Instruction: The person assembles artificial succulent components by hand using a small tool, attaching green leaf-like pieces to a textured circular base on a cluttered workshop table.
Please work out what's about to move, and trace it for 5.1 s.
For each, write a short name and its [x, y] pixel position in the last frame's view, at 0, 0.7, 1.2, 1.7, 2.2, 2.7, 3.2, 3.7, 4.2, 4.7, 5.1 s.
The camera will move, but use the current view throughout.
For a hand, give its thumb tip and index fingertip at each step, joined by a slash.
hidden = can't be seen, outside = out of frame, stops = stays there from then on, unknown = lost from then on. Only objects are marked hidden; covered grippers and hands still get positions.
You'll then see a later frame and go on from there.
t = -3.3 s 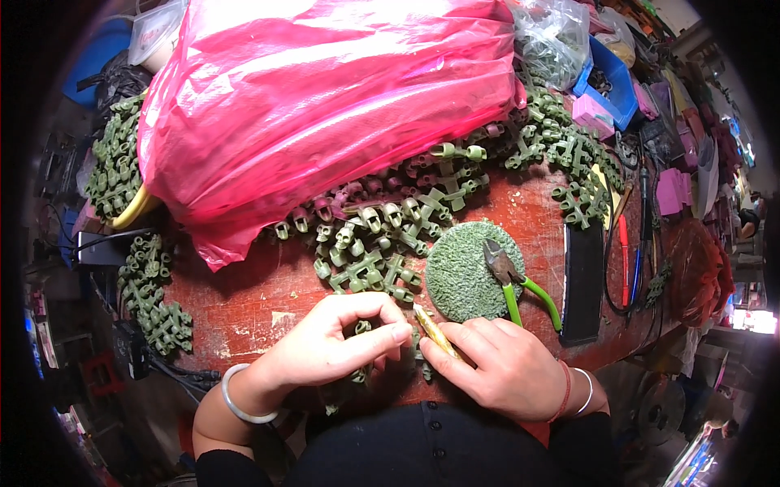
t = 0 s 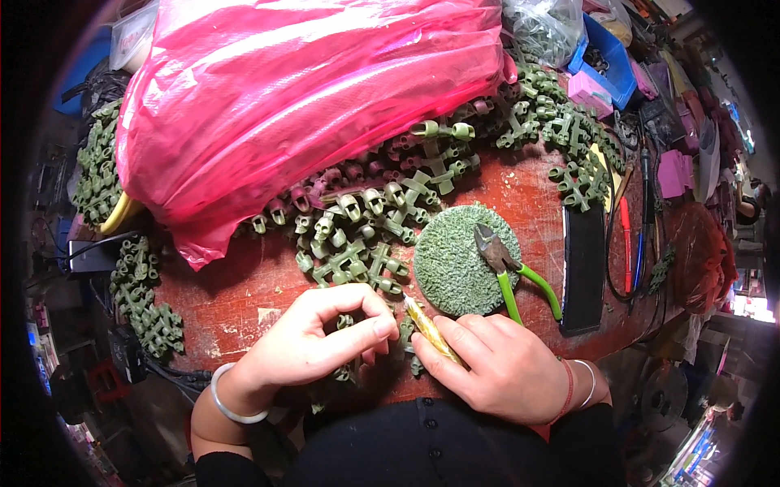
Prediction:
yellow-handled craft knife: [436, 337] [436, 337] [437, 339] [436, 337] [472, 345] [506, 338] [430, 325] [468, 332] [429, 327] [451, 329] [456, 334]
green molded sprig: [412, 345] [412, 345] [412, 345] [412, 345] [412, 345] [412, 345] [412, 345] [425, 344] [414, 376] [414, 376] [413, 369]
left hand: [390, 325]/[389, 333] [389, 324]/[388, 333] [389, 324]/[389, 332] [388, 322]/[388, 331] [398, 336]/[413, 307] [397, 338]/[398, 341] [389, 317]/[384, 339] [406, 355]/[413, 334] [408, 346]/[405, 342] [402, 338]/[399, 337] [405, 353]/[404, 339]
right hand: [449, 369]/[425, 340] [451, 371]/[426, 341] [451, 371]/[426, 342] [452, 371]/[427, 341] [452, 364]/[442, 327] [496, 351]/[459, 329] [444, 360]/[416, 333] [453, 359]/[433, 336] [437, 354]/[414, 315] [433, 356]/[431, 328] [433, 365]/[438, 342]

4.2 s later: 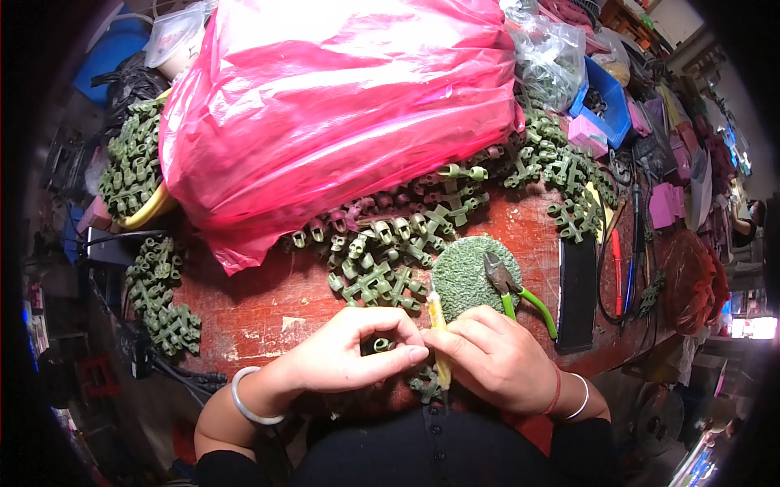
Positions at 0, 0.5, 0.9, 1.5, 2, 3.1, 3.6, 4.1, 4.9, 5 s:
yellow-handled craft knife: [440, 341] [458, 343] [464, 347] [507, 364] [482, 305] [429, 310] [429, 310] [433, 319] [533, 330] [509, 338]
bunch of green molded sprigs: [373, 352] [371, 353] [373, 358] [358, 372] [357, 368] [231, 406] [140, 283] [136, 296] stops
green molded sprig: [428, 384] [428, 384] [428, 373] [423, 332] [423, 301] [277, 341] hidden hidden hidden hidden
left hand: [421, 357]/[417, 355] [416, 350]/[411, 350] [418, 363]/[417, 352] [414, 332]/[406, 350] [397, 314]/[414, 324] [225, 321]/[315, 308] [131, 267]/[140, 254] [196, 318]/[185, 286] [404, 315]/[399, 286] [401, 311]/[406, 271]
right hand: [445, 366]/[427, 329] [441, 368]/[442, 342] [442, 375]/[448, 353] [484, 401]/[454, 337] [474, 311]/[451, 283] [430, 345]/[414, 325] [438, 343]/[417, 325] [436, 337]/[423, 321] [478, 330]/[469, 302] [465, 338]/[459, 312]

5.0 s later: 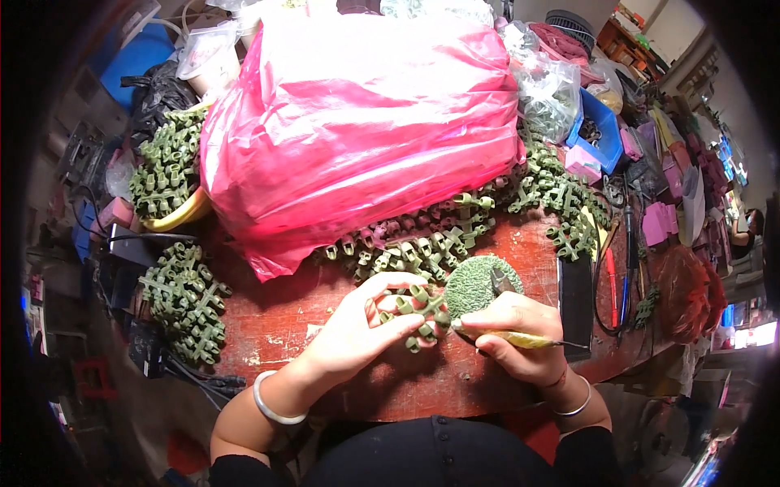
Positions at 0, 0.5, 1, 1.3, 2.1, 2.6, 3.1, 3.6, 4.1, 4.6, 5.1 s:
yellow-handled craft knife: [514, 338] [500, 354] [506, 341] [487, 327] [502, 303] [493, 315] [490, 323] [489, 331] [467, 341] [500, 372] [505, 369]
round green textured base: [484, 296] [484, 296] [484, 296] [484, 296] [518, 264] stops
green-handled cutting pliers: [507, 290] [507, 290] [507, 290] [507, 290] [558, 286] [551, 286] stops
green molded sprig: [417, 317] [415, 302] [411, 291] [426, 321] [414, 321] [451, 366] stops
bunch of green molded sprigs: hidden hidden hidden hidden [404, 253] [404, 253] [413, 296] [419, 313] [428, 324] [435, 317] [432, 318]
left hand: [419, 319]/[423, 284] [407, 301]/[421, 279] [402, 299]/[396, 253] [433, 345]/[437, 286] [411, 343]/[420, 288] [390, 292]/[376, 242] [406, 306]/[399, 264] [425, 331]/[426, 283] [425, 339]/[433, 306] [425, 337]/[428, 315] [422, 334]/[425, 310]
right hand: [476, 340]/[471, 317] [459, 357]/[455, 332] [477, 332]/[474, 307] [469, 322]/[457, 296] [493, 299]/[488, 279] [477, 311]/[473, 290] [463, 331]/[470, 299] [459, 337]/[462, 315] [456, 368]/[439, 346] [470, 406]/[447, 354] [463, 383]/[453, 343]

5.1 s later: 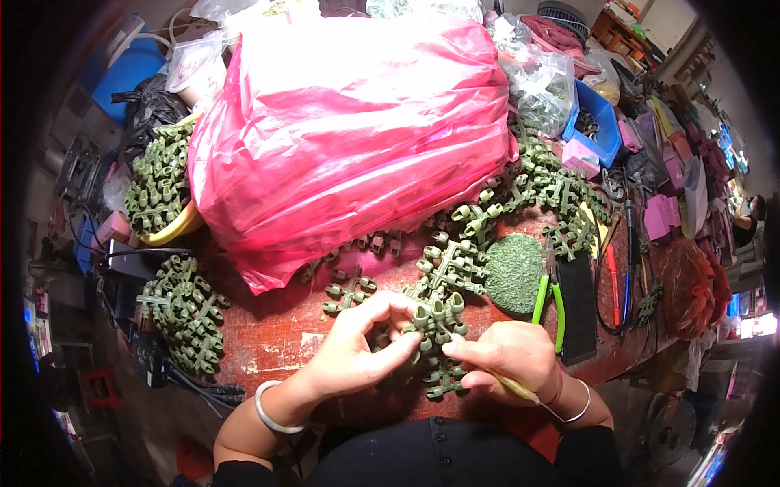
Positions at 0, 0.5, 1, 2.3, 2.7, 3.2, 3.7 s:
yellow-handled craft knife: [500, 376] [462, 362] [458, 363] [463, 356] stops
bunch of green molded sprigs: [427, 324] [393, 304] [391, 302] [387, 347] [391, 360] stops
left hand: [416, 340]/[419, 315] [375, 297]/[382, 275] [357, 303]/[382, 266] [397, 325]/[404, 294] [413, 339]/[415, 337] stops
right hand: [457, 390]/[446, 350] [450, 363]/[434, 344] [454, 363]/[436, 348] [458, 356]/[445, 335] [463, 352]/[449, 332] stops

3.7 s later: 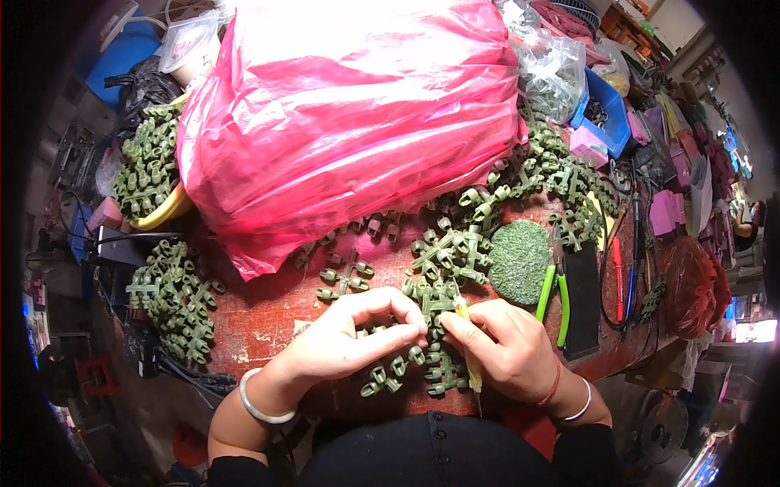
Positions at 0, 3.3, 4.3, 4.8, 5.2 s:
yellow-handled craft knife: [469, 347] [432, 355] stops
right hand: [463, 343]/[448, 316] [465, 360]/[444, 325] stops

